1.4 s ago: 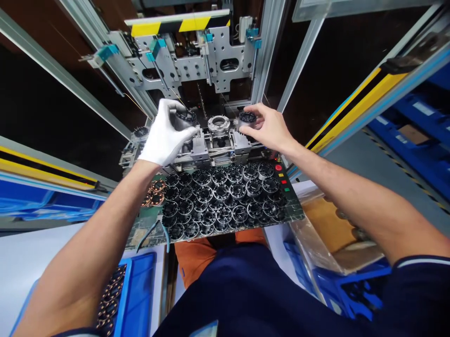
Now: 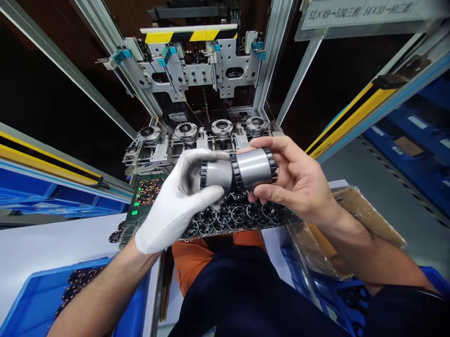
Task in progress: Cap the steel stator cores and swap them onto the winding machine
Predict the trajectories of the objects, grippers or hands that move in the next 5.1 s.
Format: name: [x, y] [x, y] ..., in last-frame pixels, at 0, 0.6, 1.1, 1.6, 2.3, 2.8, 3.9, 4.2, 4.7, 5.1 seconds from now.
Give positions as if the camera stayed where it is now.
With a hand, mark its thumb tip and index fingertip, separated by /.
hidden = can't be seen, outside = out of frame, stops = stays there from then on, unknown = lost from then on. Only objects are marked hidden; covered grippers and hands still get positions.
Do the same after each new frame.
capped steel stator core: [217, 175] [219, 97] [221, 117] [221, 121] [221, 126] stops
capped steel stator core: [255, 168] [259, 102] [260, 114] [258, 114] [255, 123] stops
left hand: [225, 189]/[216, 159] [225, 113]/[220, 95] [223, 126]/[219, 112] unknown
right hand: [249, 194]/[254, 143] [251, 117]/[255, 97] [256, 129]/[254, 113] [250, 109]/[263, 108] [257, 143]/[250, 117] [239, 134]/[238, 119] [283, 200]/[285, 194] [294, 209]/[300, 201] [401, 302]/[424, 310] [373, 296]/[388, 297]

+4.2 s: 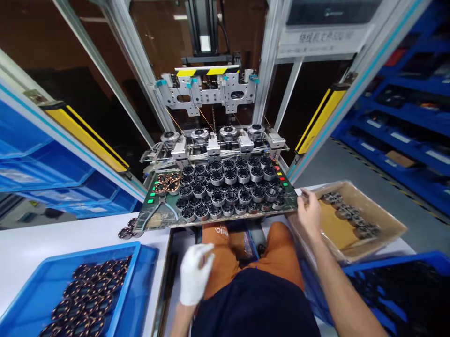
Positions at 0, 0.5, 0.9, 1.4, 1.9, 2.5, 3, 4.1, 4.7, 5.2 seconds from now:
pair of steel stator cores: hidden hidden hidden hidden [365, 191] [341, 281] [320, 268] hidden [305, 264] [294, 253]
handful of black plastic end caps: hidden hidden hidden hidden hidden [408, 317] [352, 288] [344, 281] [337, 285] [329, 271]
left hand: [209, 253]/[212, 248] [264, 275]/[267, 272] [342, 249]/[344, 248] [367, 204]/[361, 196] [384, 192]/[374, 188] [347, 259]/[351, 262] [306, 244]/[325, 253] unknown
right hand: [294, 195]/[299, 189] [417, 287]/[443, 295] [391, 290]/[407, 291] [372, 288]/[375, 286] [408, 274]/[400, 271] [377, 298]/[399, 292] [336, 281]/[338, 259] [323, 274]/[325, 262] [322, 283]/[320, 266] [311, 270]/[316, 260]

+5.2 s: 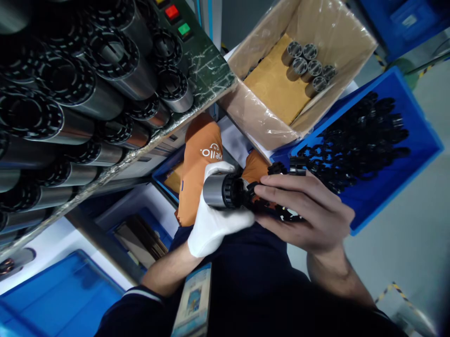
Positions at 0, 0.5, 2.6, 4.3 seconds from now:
handful of black plastic end caps: [280, 198] [270, 205] [265, 212] [277, 210]
left hand: [248, 202]/[230, 172] [173, 155]/[234, 152] [252, 204]/[245, 179] [201, 168]/[233, 166]
right hand: [252, 206]/[257, 194] [234, 231]/[246, 203] [244, 221]/[240, 195] [264, 201]/[258, 194]

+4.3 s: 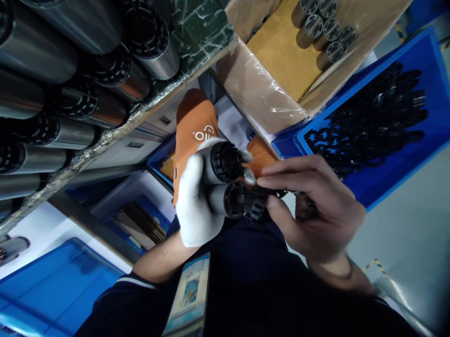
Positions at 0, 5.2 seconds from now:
pair of steel stator cores: [225, 178] [212, 211]
handful of black plastic end caps: [281, 201] [377, 179]
left hand: [189, 152]/[229, 151] [182, 173]/[232, 180]
right hand: [265, 191]/[259, 182] [350, 220]/[361, 174]

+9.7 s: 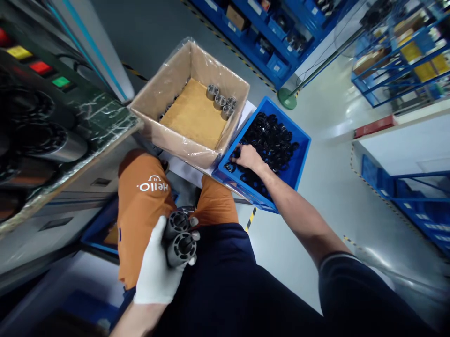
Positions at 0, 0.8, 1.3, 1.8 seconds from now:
pair of steel stator cores: [181, 237] [167, 235] [152, 233] [150, 231]
handful of black plastic end caps: [236, 154] [194, 231] [205, 220] [181, 238]
right hand: [229, 153]/[233, 150] [171, 253]/[156, 220] [195, 224]/[187, 208] [182, 238]/[176, 217]

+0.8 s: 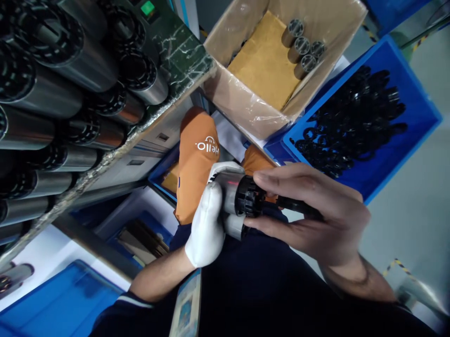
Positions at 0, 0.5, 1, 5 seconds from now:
pair of steel stator cores: [228, 195] [224, 190] [220, 187] hidden
handful of black plastic end caps: [292, 203] [292, 194] [257, 204] hidden
right hand: [245, 216]/[258, 178] [270, 194]/[273, 174] [253, 204]/[260, 181] [176, 25]/outside

